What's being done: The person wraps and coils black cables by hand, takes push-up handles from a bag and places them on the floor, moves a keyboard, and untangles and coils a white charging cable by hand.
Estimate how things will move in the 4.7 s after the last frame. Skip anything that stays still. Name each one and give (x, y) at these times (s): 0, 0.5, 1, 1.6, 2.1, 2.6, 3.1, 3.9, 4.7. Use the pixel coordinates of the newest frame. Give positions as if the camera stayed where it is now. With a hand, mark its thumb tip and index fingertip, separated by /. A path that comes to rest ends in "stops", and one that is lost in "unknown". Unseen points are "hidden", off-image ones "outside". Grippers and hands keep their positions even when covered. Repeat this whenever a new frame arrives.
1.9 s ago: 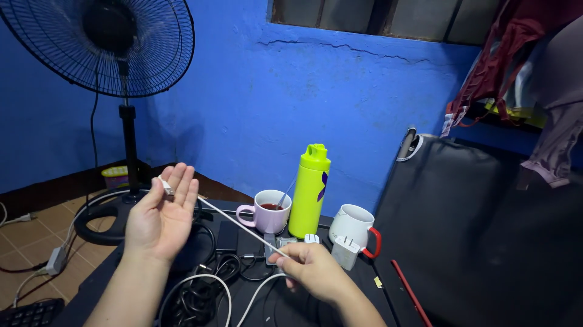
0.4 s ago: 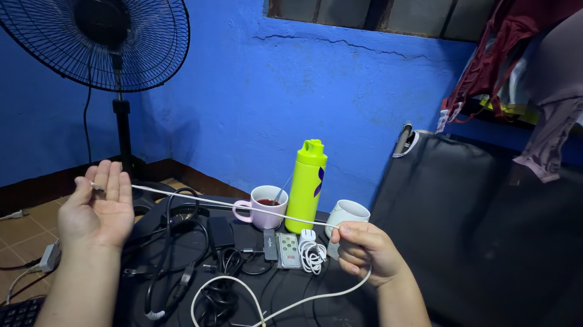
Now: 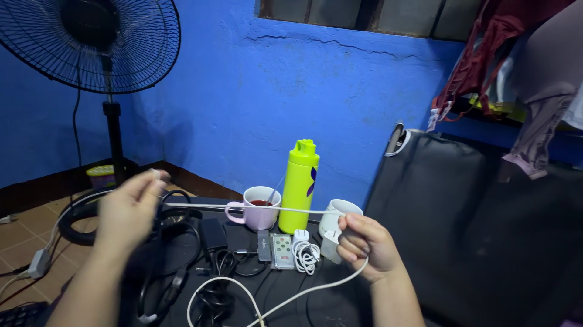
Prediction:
white charging cable: (317, 212) (359, 212) (362, 250) (373, 264) (350, 275) (273, 233) (259, 242) (267, 247) (318, 280)
left hand: (162, 181)/(164, 173) (230, 242)/(226, 244) outside outside (349, 78)/(351, 68) (130, 200)/(131, 190) (116, 224)/(126, 215) (192, 253)/(192, 250) outside
right hand: (350, 217)/(342, 228) (388, 208)/(382, 216) (394, 218)/(389, 224) (368, 219)/(367, 229) (355, 219)/(351, 228) (295, 233)/(294, 245) (284, 242)/(283, 254) (288, 243)/(287, 256) (317, 228)/(315, 239)

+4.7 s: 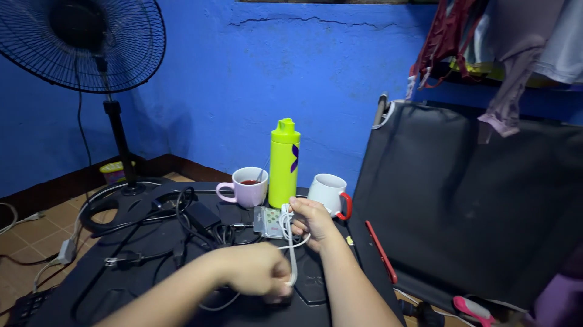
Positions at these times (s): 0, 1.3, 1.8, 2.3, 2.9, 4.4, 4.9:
white charging cable: (291, 245) (280, 258) (280, 269) (279, 266) (316, 229) (227, 206) (252, 239)
left hand: (287, 294)/(276, 298) (207, 158)/(213, 161) (214, 180)/(213, 179) (244, 231)/(247, 230) (319, 244)/(319, 256) (181, 194)/(178, 187) (222, 280)/(228, 270)
right hand: (292, 200)/(291, 210) (273, 204)/(270, 216) (261, 214)/(259, 228) (278, 204)/(277, 216) (308, 199)/(303, 206) (270, 211)/(266, 219) (294, 197)/(291, 205)

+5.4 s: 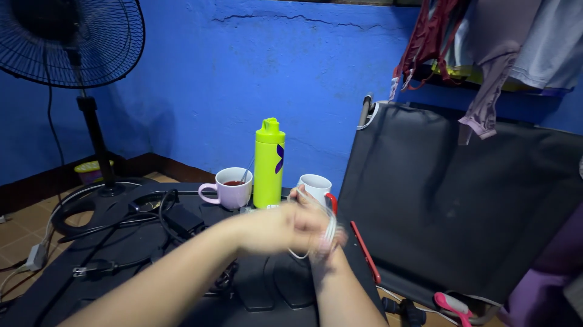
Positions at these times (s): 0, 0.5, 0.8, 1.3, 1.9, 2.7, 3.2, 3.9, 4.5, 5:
white charging cable: (329, 229) (204, 184) (189, 193) (193, 229) (258, 254) (220, 157) (216, 187) (260, 224) (236, 197) (228, 199)
left hand: (324, 245)/(336, 249) (185, 147)/(181, 152) (177, 175)/(173, 170) (181, 225)/(172, 227) (254, 274)/(256, 273) (227, 160)/(228, 164) (219, 195)/(212, 190) (266, 232)/(275, 233) (242, 199)/(249, 195) (222, 192)/(233, 196)
right hand: (302, 188)/(295, 198) (255, 209)/(248, 216) (252, 209)/(245, 219) (256, 213)/(252, 216) (271, 201)/(266, 202) (256, 206)/(248, 213) (251, 210)/(246, 218) (264, 204)/(260, 208) (240, 226)/(246, 228) (237, 221)/(240, 216)

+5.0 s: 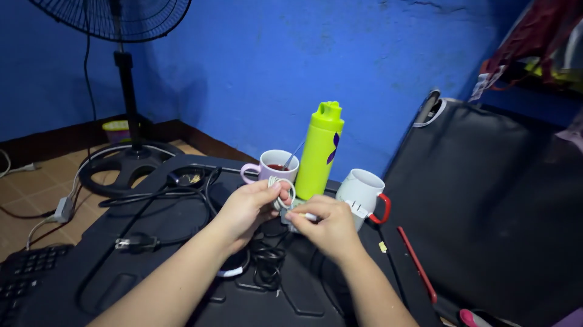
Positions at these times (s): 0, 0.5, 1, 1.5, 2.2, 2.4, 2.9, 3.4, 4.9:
white charging cable: (282, 193) (285, 202) (281, 200) (287, 210) (296, 210) (301, 208) (296, 212) (286, 207) (286, 206)
left hand: (277, 185)/(288, 190) (274, 185)/(286, 197) (270, 182)/(276, 197) (280, 192)/(286, 208) (279, 188)/(304, 200) (283, 193)/(302, 202) (286, 193)/(299, 204) (281, 195)/(281, 211) (282, 195)/(277, 201)
right hand: (290, 221)/(293, 214) (291, 217)/(302, 198) (304, 199)/(292, 187) (298, 203)/(286, 201) (311, 196)/(297, 193) (310, 193)/(295, 186) (302, 198)/(292, 192) (308, 196)/(298, 189) (303, 196)/(290, 200)

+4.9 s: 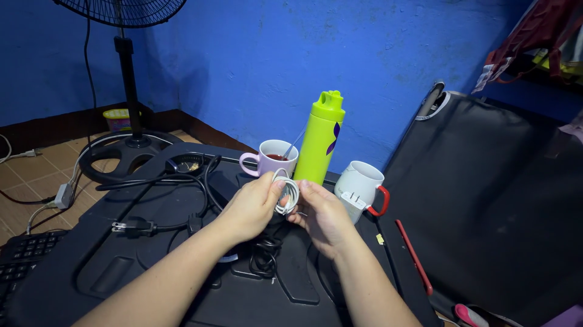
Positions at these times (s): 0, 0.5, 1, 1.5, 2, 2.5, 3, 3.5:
white charging cable: (285, 193) (282, 192) (265, 179) (263, 174) (277, 173) (285, 185) (291, 189) (288, 199)
left hand: (281, 182)/(276, 188) (279, 183)/(271, 188) (257, 166)/(251, 175) (252, 161)/(248, 172) (265, 169)/(276, 176) (285, 197)/(288, 191) (290, 204)/(288, 193) (281, 197)/(281, 181)
right hand: (303, 184)/(289, 188) (283, 214)/(284, 187) (298, 198)/(295, 192) (285, 202)/(284, 194) (291, 198)/(297, 193) (301, 190)/(293, 182) (296, 192)/(297, 175) (294, 195)/(292, 186)

